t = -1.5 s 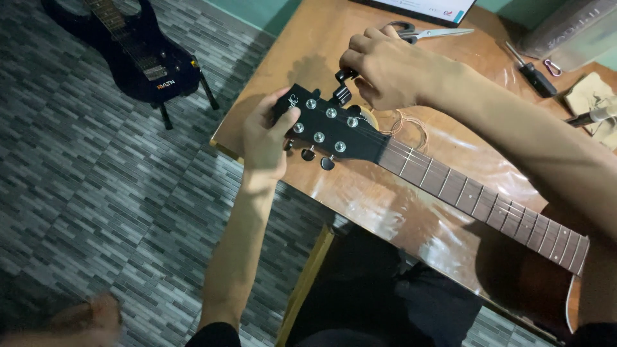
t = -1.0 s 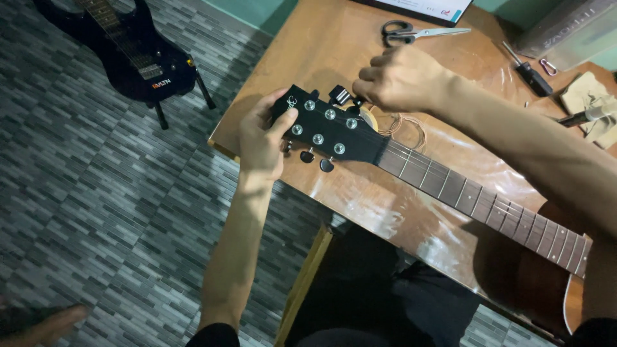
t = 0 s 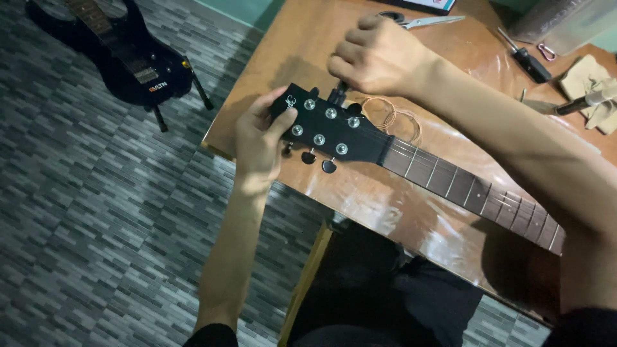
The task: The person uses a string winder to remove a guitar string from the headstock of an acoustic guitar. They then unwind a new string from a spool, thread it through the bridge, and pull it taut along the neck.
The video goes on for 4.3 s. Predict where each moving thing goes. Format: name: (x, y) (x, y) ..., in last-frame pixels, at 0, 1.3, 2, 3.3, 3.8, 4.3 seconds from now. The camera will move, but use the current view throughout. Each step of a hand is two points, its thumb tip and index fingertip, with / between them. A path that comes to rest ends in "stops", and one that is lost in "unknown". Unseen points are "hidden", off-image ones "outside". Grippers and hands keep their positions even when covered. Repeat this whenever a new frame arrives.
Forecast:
brown acoustic guitar: (499, 207) (489, 204) (491, 206) (488, 208) stops
black string winder: (339, 92) (334, 82) (335, 97) (336, 106) (330, 105) (324, 98)
left hand: (293, 110)/(286, 89) (279, 109)/(272, 90) (278, 109)/(271, 88) (279, 118)/(272, 95) (277, 118)/(272, 97) (293, 114)/(269, 95)
right hand: (333, 56)/(352, 67) (355, 86)/(349, 73) (342, 68)/(354, 81) (339, 77)/(353, 88) (344, 74)/(352, 85) (324, 68)/(329, 73)

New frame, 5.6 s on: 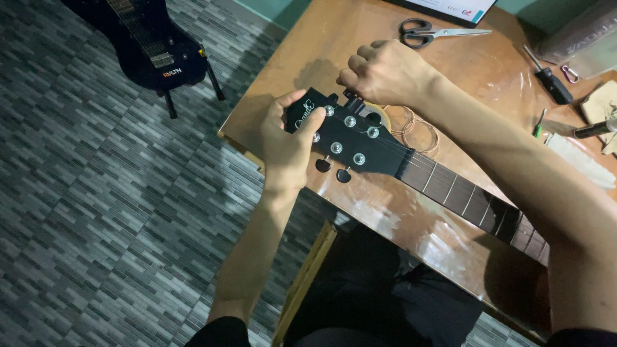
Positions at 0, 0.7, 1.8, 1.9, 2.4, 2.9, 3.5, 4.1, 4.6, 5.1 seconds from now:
brown acoustic guitar: (505, 223) (498, 219) (500, 218) (500, 217) (500, 217) (494, 215) (499, 216) (507, 219) (498, 218) (495, 217)
black string winder: (354, 102) (350, 105) (351, 104) (352, 105) (352, 105) (400, 73) (416, 89) (380, 109) (381, 111) (381, 116)
left hand: (322, 109)/(305, 92) (326, 116)/(322, 108) (330, 113)/(318, 102) (336, 116)/(326, 109) (338, 117)/(319, 100) (338, 121)/(315, 100) (347, 116)/(315, 105) (333, 96)/(315, 96) (311, 94)/(314, 105) (310, 95)/(311, 101)
right hand: (339, 79)/(354, 74) (336, 82)/(353, 79) (335, 82)/(357, 80) (336, 86)/(357, 81) (335, 86)/(359, 80) (386, 67)/(408, 62) (395, 115)/(404, 124) (393, 93)/(396, 96) (377, 81)/(398, 88) (384, 98)/(401, 106)

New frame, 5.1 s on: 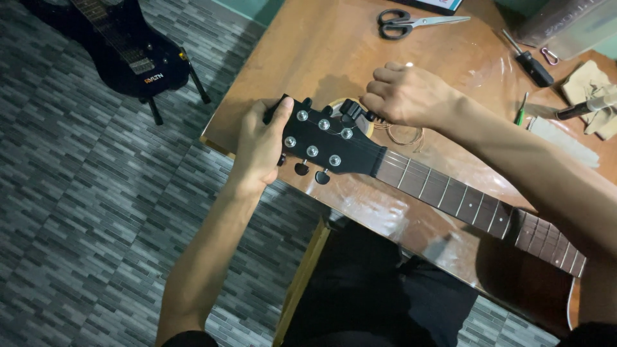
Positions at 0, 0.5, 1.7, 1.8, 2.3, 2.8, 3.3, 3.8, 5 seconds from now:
brown acoustic guitar: (479, 209) (478, 211) (485, 213) (484, 215) (483, 216) (481, 211) (481, 209) (491, 210) (457, 180)
black string winder: (362, 113) (353, 115) (361, 103) (353, 106) (357, 109) (366, 116) (393, 85) (435, 135) (425, 147)
left hand: (286, 98)/(290, 103) (286, 99)/(289, 106) (287, 99)/(291, 106) (287, 100)/(291, 107) (288, 102)/(290, 108) (287, 100)/(289, 108) (290, 98)/(293, 108) (304, 94)/(296, 114) (292, 66)/(290, 80)
right hand: (364, 95)/(381, 102) (337, 84)/(361, 89) (362, 71)/(368, 78) (358, 74)/(365, 83) (342, 77)/(366, 83) (366, 98)/(378, 102) (389, 96)/(394, 87) (411, 153)/(422, 164) (413, 173)/(417, 139)

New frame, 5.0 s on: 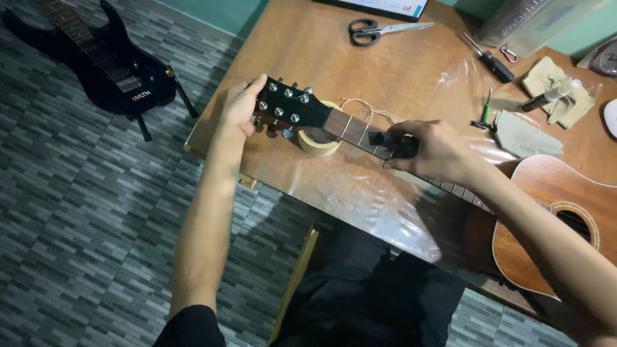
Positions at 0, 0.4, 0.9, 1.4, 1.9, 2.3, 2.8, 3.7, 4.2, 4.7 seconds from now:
brown acoustic guitar: (429, 173) (449, 178) stops
black string winder: (396, 143) (427, 99) (425, 84) (442, 85) (482, 127) stops
coiled bronze guitar string: (356, 113) (356, 113) (356, 113) (356, 110) (374, 140) (390, 166) (384, 170) stops
bronze guitar string: (382, 122) (382, 122) (382, 122) (385, 128) (394, 162) (403, 193) (402, 200) (416, 225) (407, 265) (284, 254)
left hand: (268, 74)/(267, 88) (234, 62)/(234, 78) (389, 175)/(381, 176) (409, 123)/(383, 93) (414, 191)/(391, 178) (369, 182)/(381, 163) (377, 182)/(372, 176) (412, 225)/(417, 214) (416, 232)/(427, 236) (343, 220)/(356, 258)
right hand: (387, 169)/(389, 136) (410, 101)/(421, 105) (426, 92)/(430, 88) (436, 96)/(442, 90) (458, 197)/(457, 188) (410, 217)/(428, 206) (423, 205)/(425, 207) (422, 205)/(425, 207) (407, 208)/(421, 201) (391, 245)/(408, 228)

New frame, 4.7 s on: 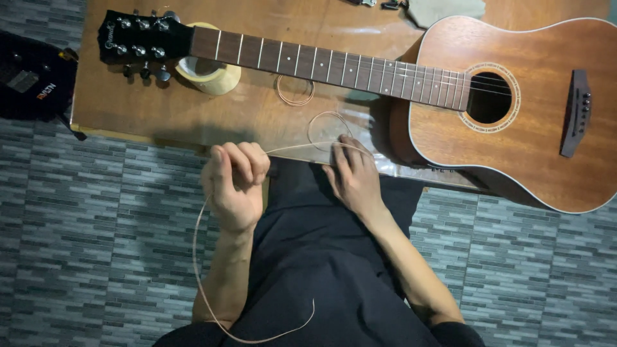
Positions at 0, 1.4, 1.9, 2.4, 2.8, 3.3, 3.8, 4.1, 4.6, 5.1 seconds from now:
bronze guitar string: (204, 204) (297, 87) (388, 10) (366, 19) (330, 9) stops
thin guitar string: (328, 129) (328, 129) (328, 129) (328, 129) (335, 130) (338, 126) (315, 189) (323, 223) (322, 195) (325, 248)
left hand: (213, 146)/(246, 184) outside/(39, 50) outside outside (329, 122)/(341, 110) (332, 127)/(332, 120) (312, 190)/(315, 183) (324, 212)/(329, 214) (316, 197)/(318, 176) (325, 238)/(337, 251)
right hand: (321, 165)/(332, 143) (555, 131)/(547, 138) outside (552, 2)/outside (554, 38)/(551, 53) (347, 134)/(353, 132) (330, 193)/(326, 191) (342, 199)/(340, 202) (335, 187)/(333, 188) (334, 215)/(336, 213)

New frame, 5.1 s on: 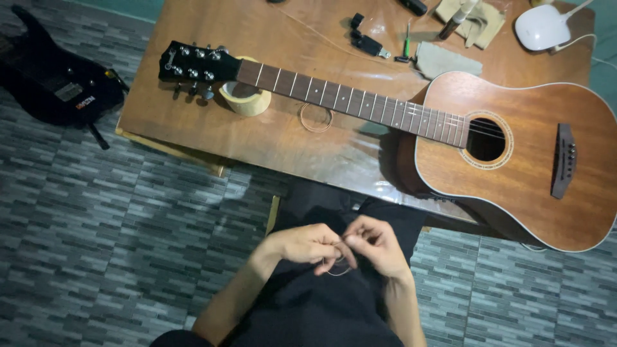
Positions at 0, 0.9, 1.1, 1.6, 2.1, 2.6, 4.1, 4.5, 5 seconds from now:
thin guitar string: (338, 261) (320, 201) (309, 195) (338, 226) (342, 216) (332, 211) (333, 216) (328, 224) (328, 210)
left hand: (339, 251)/(349, 265) (292, 185)/(296, 196) (277, 175)/(287, 190) (339, 206)/(338, 206) (320, 190)/(336, 187) (330, 217)/(327, 212) (329, 212)/(335, 214) (299, 200)/(303, 238) (312, 191)/(313, 187)
right hand: (348, 231)/(349, 230) (351, 209)/(335, 209) (385, 236)/(377, 227) (346, 208)/(346, 200) (360, 203)/(360, 192) (349, 202)/(346, 197) (363, 195)/(352, 195) (351, 208)/(342, 203) (360, 200)/(350, 194)

